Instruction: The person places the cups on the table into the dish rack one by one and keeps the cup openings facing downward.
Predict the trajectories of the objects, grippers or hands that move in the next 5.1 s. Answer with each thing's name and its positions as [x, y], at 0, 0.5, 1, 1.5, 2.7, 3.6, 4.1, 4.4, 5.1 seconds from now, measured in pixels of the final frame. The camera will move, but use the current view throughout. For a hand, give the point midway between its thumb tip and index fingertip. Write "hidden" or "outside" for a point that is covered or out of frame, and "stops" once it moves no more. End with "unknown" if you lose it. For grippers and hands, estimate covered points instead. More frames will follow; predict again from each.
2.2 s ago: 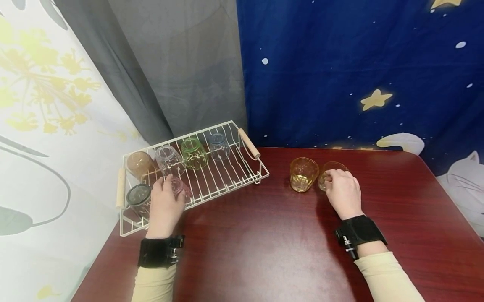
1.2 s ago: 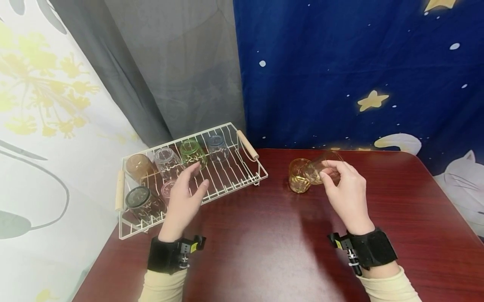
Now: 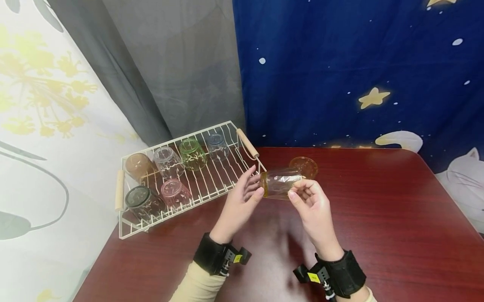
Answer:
amber glass cup: [281, 183] [275, 184] [270, 185] [264, 180] [216, 165] [206, 176] [206, 180] [206, 180] [203, 179]
left hand: [264, 176] [267, 179] [263, 176] [260, 173] [217, 159] [209, 170] stops
right hand: [296, 188] [290, 192] [286, 193] [282, 194] [296, 171] [296, 176] stops

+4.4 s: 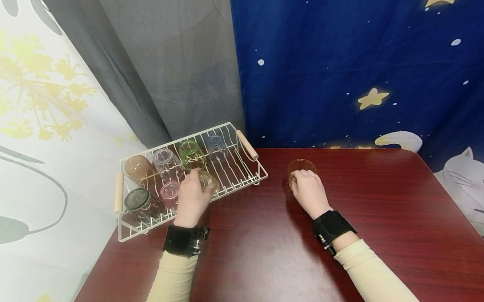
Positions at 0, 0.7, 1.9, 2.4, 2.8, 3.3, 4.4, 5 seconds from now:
yellow glass cup: [301, 174] [301, 174] [301, 176] [294, 172] [290, 174] [281, 178] [273, 177] [255, 165]
left hand: [210, 177] [207, 175] [207, 169] [225, 165] [245, 168] [265, 176] [264, 171] [248, 155]
right hand: [297, 179] [297, 178] [302, 174] [306, 169] [306, 172] [299, 178] [291, 185] [281, 194]

